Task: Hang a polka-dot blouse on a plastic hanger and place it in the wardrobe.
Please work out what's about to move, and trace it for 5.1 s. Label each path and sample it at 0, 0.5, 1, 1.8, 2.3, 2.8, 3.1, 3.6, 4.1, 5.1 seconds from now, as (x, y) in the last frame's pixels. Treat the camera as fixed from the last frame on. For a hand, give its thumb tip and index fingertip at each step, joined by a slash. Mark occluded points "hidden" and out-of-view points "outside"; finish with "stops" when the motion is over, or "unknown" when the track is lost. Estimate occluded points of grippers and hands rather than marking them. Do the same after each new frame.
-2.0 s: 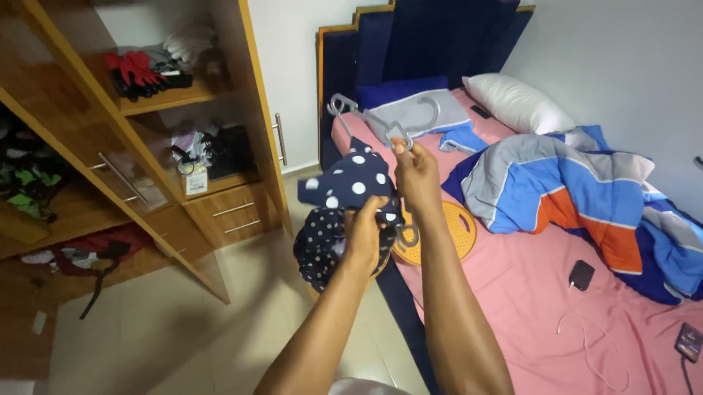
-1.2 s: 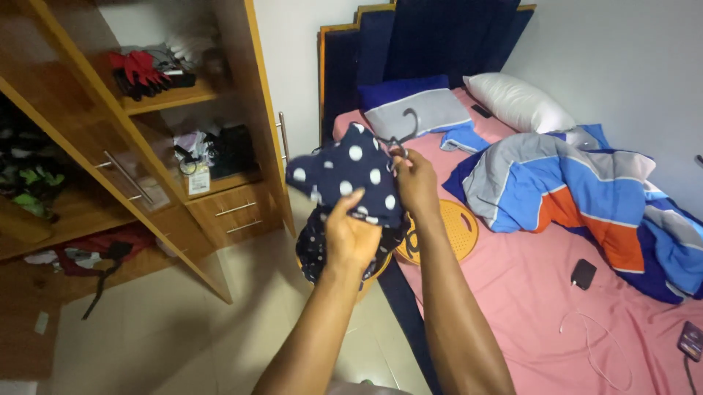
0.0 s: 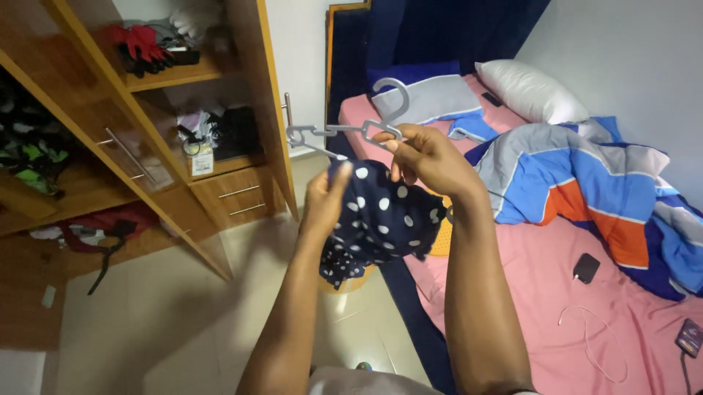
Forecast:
navy polka-dot blouse: (373, 217) (365, 213) (373, 225) (368, 204) (355, 216) (361, 221) (387, 220) (368, 173) (370, 195) (366, 191)
gray plastic hanger: (376, 143) (393, 141) (396, 145) (405, 155) (394, 177) (401, 186) (410, 180) (393, 113) (378, 107) (381, 99)
left hand: (347, 170)/(351, 175) (316, 156)/(323, 158) (345, 199)/(333, 176) (335, 220)/(331, 224) (341, 261)/(339, 262) (345, 260)/(335, 260) (326, 194)/(333, 194) (346, 101)/(374, 110) (339, 156)/(362, 151) (349, 173)/(345, 171)
right hand: (388, 145)/(374, 143) (401, 138)/(400, 146) (404, 139)/(409, 152) (398, 159)/(400, 151) (390, 182)/(393, 173) (402, 195)/(404, 186) (413, 185)/(411, 178) (390, 133)/(405, 106) (376, 125)/(381, 91) (384, 131)/(393, 89)

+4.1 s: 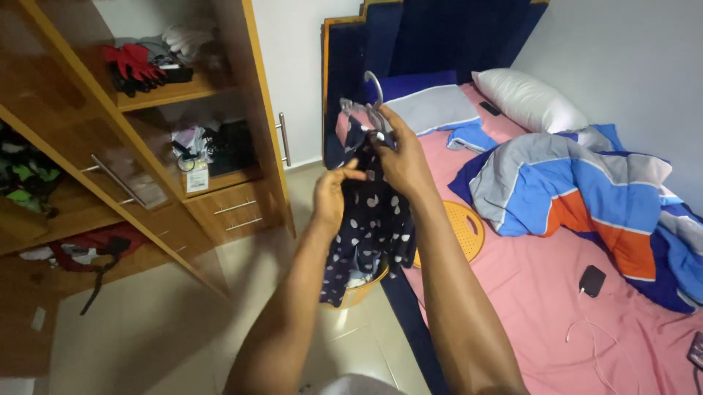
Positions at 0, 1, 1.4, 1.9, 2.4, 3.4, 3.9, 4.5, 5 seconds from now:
navy polka-dot blouse: (368, 214) (364, 209) (348, 197) (359, 215) (368, 227) (374, 220) (369, 220) (364, 233) (363, 233)
gray plastic hanger: (376, 123) (378, 116) (372, 117) (393, 132) (436, 137) (394, 145) (422, 138) (394, 143) (374, 156)
left hand: (336, 172)/(359, 167) (346, 189)/(342, 186) (332, 212)/(329, 209) (377, 200)/(370, 199) (350, 184)/(348, 187) (375, 175)/(379, 167) (365, 181)/(355, 193) (380, 169)/(376, 168) (324, 191)/(319, 185)
right hand: (373, 142)/(379, 106) (382, 149)/(390, 105) (377, 156)/(384, 106) (393, 157)/(406, 120) (429, 154)/(443, 129) (403, 174)/(398, 141) (419, 161)/(426, 134) (385, 189)/(395, 138) (382, 185)/(374, 157)

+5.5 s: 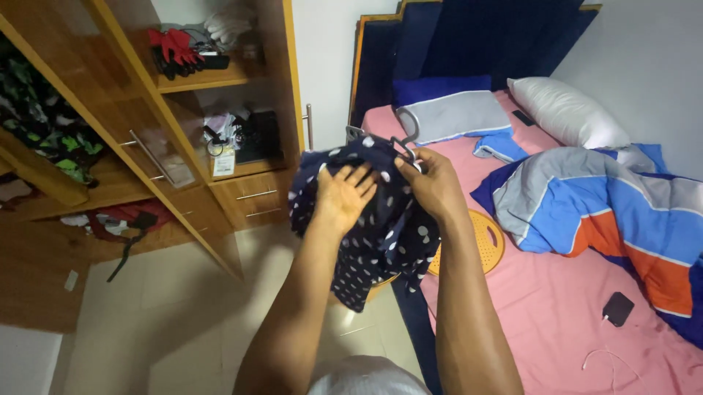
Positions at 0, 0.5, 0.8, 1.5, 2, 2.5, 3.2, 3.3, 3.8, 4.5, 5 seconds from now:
navy polka-dot blouse: (373, 219) (368, 207) (364, 217) (365, 233) (373, 220) (400, 239) (389, 224) (388, 222) (364, 238) (376, 246) (358, 249)
gray plastic hanger: (404, 154) (398, 152) (397, 151) (415, 142) (465, 157) (419, 156) (405, 140) (416, 138) (446, 160) (421, 185) (380, 184)
left hand: (322, 165)/(351, 164) (374, 175)/(375, 168) (370, 183)/(365, 171) (362, 208)/(352, 194) (301, 172)/(287, 170) (395, 219)/(395, 209) (378, 211)/(374, 200) (373, 208)/(372, 200) (341, 153)/(339, 158) (348, 152)/(349, 137) (389, 200)/(387, 153)
right hand: (395, 165)/(398, 163) (403, 178)/(404, 161) (406, 169)/(405, 164) (418, 160)/(419, 157) (463, 168)/(466, 169) (423, 169)/(423, 167) (418, 151)/(412, 155) (425, 150)/(420, 151) (436, 165)/(439, 164) (417, 186)/(435, 196) (383, 187)/(382, 188)

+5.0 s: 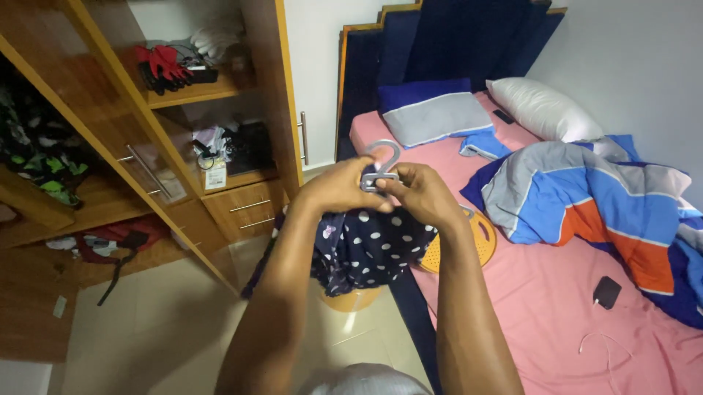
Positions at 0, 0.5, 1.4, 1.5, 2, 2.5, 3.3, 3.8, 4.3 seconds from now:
navy polka-dot blouse: (362, 247) (357, 259) (348, 229) (343, 229) (337, 214) (351, 213) (354, 231) (363, 235) (363, 241)
gray plastic hanger: (380, 182) (384, 204) (348, 187) (347, 185) (329, 165) (346, 160) (370, 176) (385, 172) (381, 184)
left hand: (390, 197)/(385, 153) (369, 214)/(377, 201) (337, 181)/(343, 179) (334, 178)/(340, 177) (309, 159)/(314, 156) (343, 161)/(332, 161) (363, 179)/(350, 163) (337, 172)/(325, 171) (362, 199)/(344, 197)
right hand: (382, 186)/(381, 187) (393, 198)/(389, 194) (411, 162)/(416, 174) (401, 173)/(407, 177) (387, 204)/(407, 197) (394, 173)/(413, 180) (384, 148)/(376, 148) (404, 142)/(397, 141) (385, 156)/(386, 147)

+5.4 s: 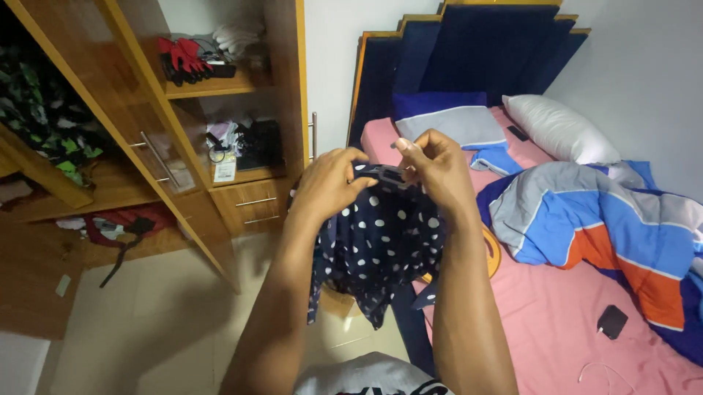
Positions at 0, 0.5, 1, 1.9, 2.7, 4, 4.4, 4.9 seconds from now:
navy polka-dot blouse: (373, 241) (379, 235) (373, 219) (355, 191) (350, 227) (378, 255) (366, 263) (351, 273)
gray plastic hanger: (390, 176) (393, 169) (399, 157) (368, 139) (365, 153) (391, 184) (373, 194) (365, 185)
left hand: (373, 183)/(361, 162) (387, 158)/(387, 155) (381, 163)/(374, 150) (358, 143)/(351, 135) (349, 154)/(341, 146) (363, 190)/(350, 188) (358, 198)/(338, 189) (351, 190)/(328, 181)
right hand: (401, 140)/(411, 157) (408, 137)/(411, 149) (419, 125)/(417, 133) (410, 144)/(424, 140) (391, 154)/(401, 159) (404, 146)/(409, 150) (382, 164)/(384, 166) (373, 196)/(381, 181)

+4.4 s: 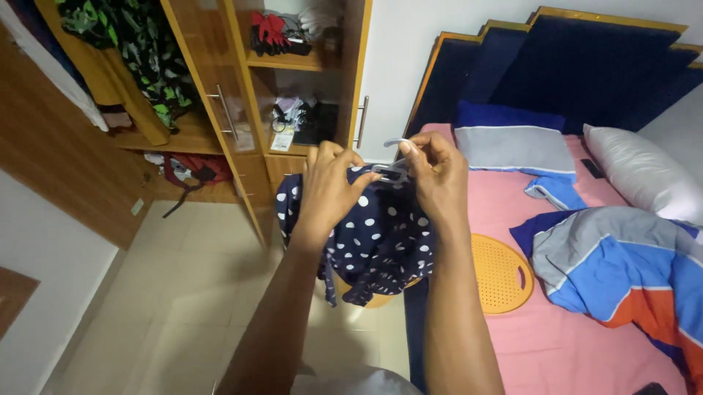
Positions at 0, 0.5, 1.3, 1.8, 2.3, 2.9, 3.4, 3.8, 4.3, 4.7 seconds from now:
navy polka-dot blouse: (368, 236) (351, 240) (362, 265) (342, 278) (330, 252) (320, 262) (302, 269) (295, 256) (318, 228) (333, 226)
gray plastic hanger: (390, 173) (383, 161) (436, 180) (408, 173) (357, 152) (344, 167) (321, 179) (320, 173) (333, 163) (334, 160)
left hand: (376, 175)/(359, 162) (367, 162)/(349, 150) (222, 210)/(221, 205) (223, 212)/(203, 205) (287, 209)/(257, 187) (312, 180)/(289, 152) (313, 186)/(297, 175) (313, 179)/(302, 163) (329, 167)/(313, 156) (323, 143)/(328, 139)
right hand: (403, 145)/(406, 148) (387, 174)/(400, 163) (437, 201)/(455, 209) (414, 192)/(432, 200) (365, 172)/(386, 179) (360, 178)/(374, 176) (351, 192)/(371, 185) (336, 190)/(357, 191) (334, 152)/(334, 144) (337, 140)/(338, 131)

